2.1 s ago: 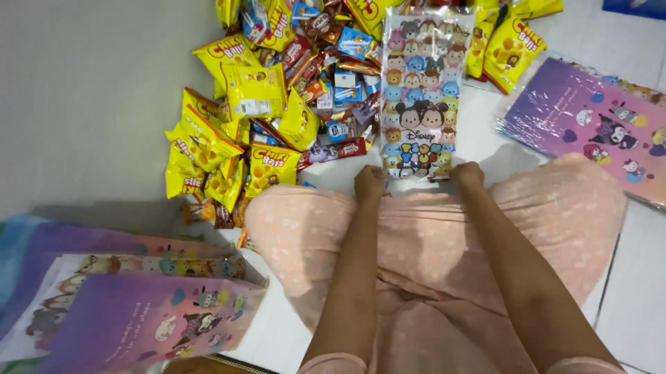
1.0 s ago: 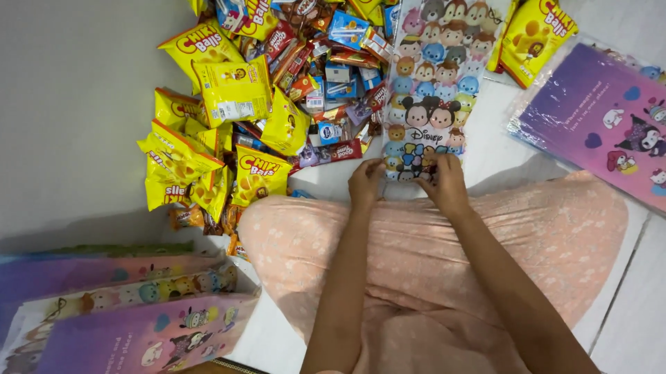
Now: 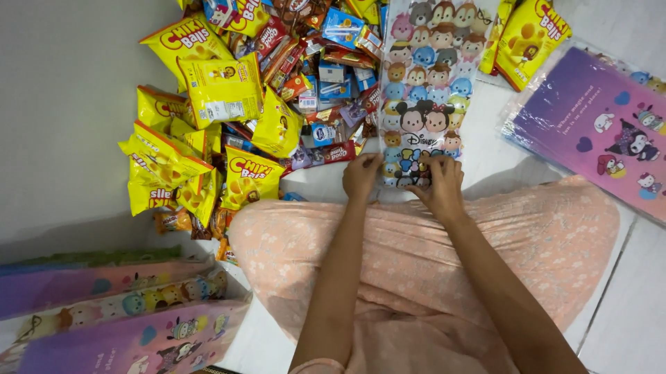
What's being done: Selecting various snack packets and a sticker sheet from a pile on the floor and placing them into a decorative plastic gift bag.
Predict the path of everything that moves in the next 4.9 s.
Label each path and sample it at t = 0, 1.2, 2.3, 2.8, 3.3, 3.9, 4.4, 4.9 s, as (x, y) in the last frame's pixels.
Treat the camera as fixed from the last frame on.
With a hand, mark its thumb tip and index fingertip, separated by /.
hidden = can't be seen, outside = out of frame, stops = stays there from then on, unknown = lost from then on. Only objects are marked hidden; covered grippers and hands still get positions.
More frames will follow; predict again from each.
Disney Tsum Tsum plastic gift bag: (430, 99) (431, 91) (421, 98) (420, 97) (417, 99) (412, 103) (401, 105) (413, 103)
right hand: (407, 188)/(420, 161) (423, 172)/(436, 153) (426, 171)/(431, 163) (423, 170)/(432, 163) (429, 164)/(431, 162) (432, 161)/(432, 161) (411, 168)/(428, 158) (415, 170)/(414, 155)

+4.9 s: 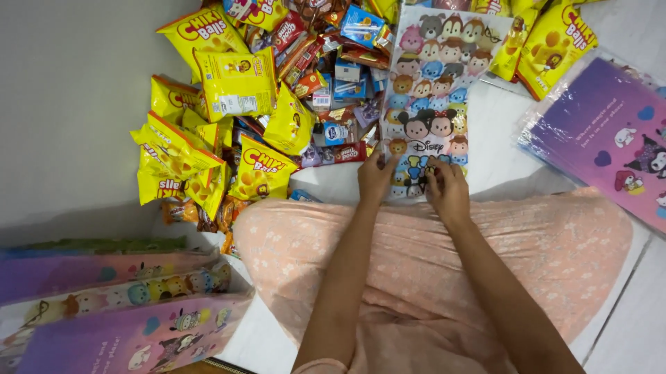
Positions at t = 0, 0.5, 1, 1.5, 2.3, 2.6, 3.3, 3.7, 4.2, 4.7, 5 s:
Disney Tsum Tsum plastic gift bag: (431, 106) (412, 111) (411, 110) (418, 110) (478, 61) (492, 70) (453, 65) (440, 124) (427, 126) (430, 120) (418, 126)
left hand: (403, 154)/(391, 159) (420, 170)/(377, 147) (392, 177)/(357, 167) (398, 178)/(366, 159) (407, 188)/(384, 135) (409, 195)/(384, 133) (399, 188)/(382, 135) (395, 191)/(377, 138) (387, 188)/(369, 133) (390, 189)/(371, 135) (377, 188)/(360, 137)
right hand: (429, 175)/(428, 159) (419, 186)/(416, 174) (427, 149)/(445, 143) (441, 142)/(441, 145) (505, 123)/(501, 110) (533, 137)/(536, 145) (429, 179)/(436, 133) (477, 165)/(463, 137) (444, 176)/(452, 116) (443, 191)/(439, 145) (448, 216)/(434, 161)

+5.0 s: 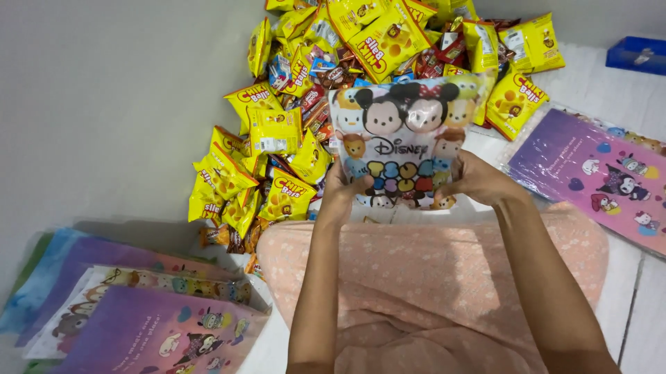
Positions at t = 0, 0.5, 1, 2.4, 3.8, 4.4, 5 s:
Disney Tsum Tsum plastic gift bag: (402, 135) (407, 138) (397, 129) (401, 175) (400, 175) (415, 190) (410, 198)
left hand: (375, 179)/(362, 146) (378, 182)/(363, 147) (369, 176)/(355, 147) (384, 196)/(376, 187) (360, 161)/(374, 157) (392, 200)/(378, 189) (370, 202)/(376, 169)
right hand: (431, 203)/(417, 161) (411, 190)/(408, 171) (454, 177)/(438, 165) (406, 197)/(412, 177) (450, 153)/(432, 147) (437, 201)/(422, 154) (459, 224)/(441, 168)

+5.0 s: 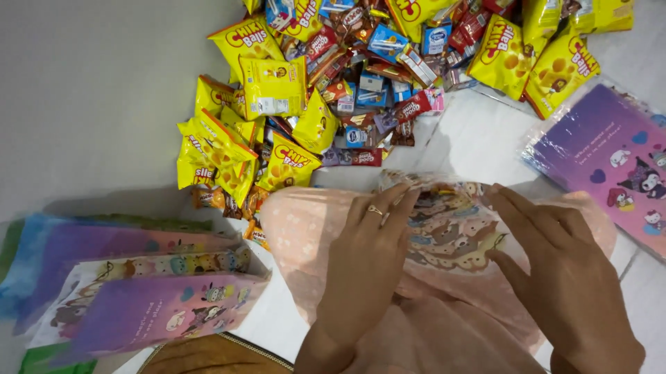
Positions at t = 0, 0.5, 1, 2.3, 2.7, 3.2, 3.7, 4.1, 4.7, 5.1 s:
Disney Tsum Tsum plastic gift bag: (450, 226) (447, 206) (453, 185) (446, 144) (455, 166) (445, 176) (447, 145) (457, 155) (458, 176) (443, 177)
small dark snack packet: hidden hidden hidden hidden hidden hidden hidden outside (426, 120) hidden
left hand: (403, 228)/(416, 192) (325, 146)/(315, 123) (342, 117)/(326, 81) outside outside (318, 8)/(336, 4) (360, 11)/outside outside (451, 128)/(473, 104) (326, 141)/(300, 131)
right hand: (496, 254)/(491, 192) (495, 219)/(497, 159) (503, 201)/(501, 143) (495, 178)/(495, 126) (502, 167)/(499, 118) (483, 165)/(477, 122) (486, 142)/(479, 100) (500, 153)/(492, 92) (509, 179)/(498, 118) (501, 172)/(495, 121)

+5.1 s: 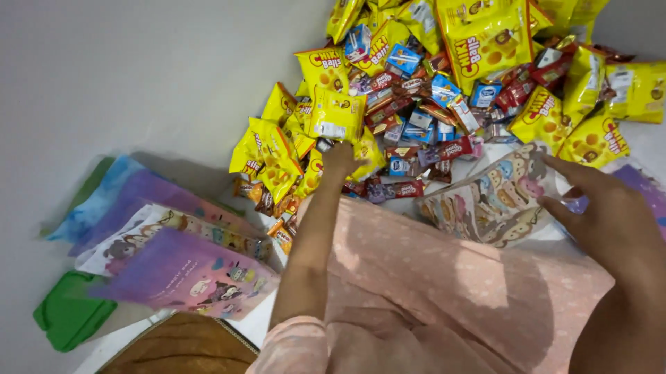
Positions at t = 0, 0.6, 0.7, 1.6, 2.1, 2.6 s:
Disney Tsum Tsum plastic gift bag: (489, 197) (509, 205) (509, 205) (509, 214) (497, 213) (498, 200)
yellow Chiki Balls packet: (365, 156) (471, 93) (526, 82) (612, 126) (544, 187) hidden
left hand: (371, 161)/(349, 148) (455, 103)/(441, 91) (504, 89)/(484, 72) (469, 218)/(488, 202) (455, 188)/(456, 181) (449, 172)/(458, 157)
right hand: (543, 202)/(543, 158) (513, 139)/(556, 62) (492, 119)/(540, 56) (618, 171)/(628, 125) (551, 213)/(571, 168) (570, 215)/(586, 178)

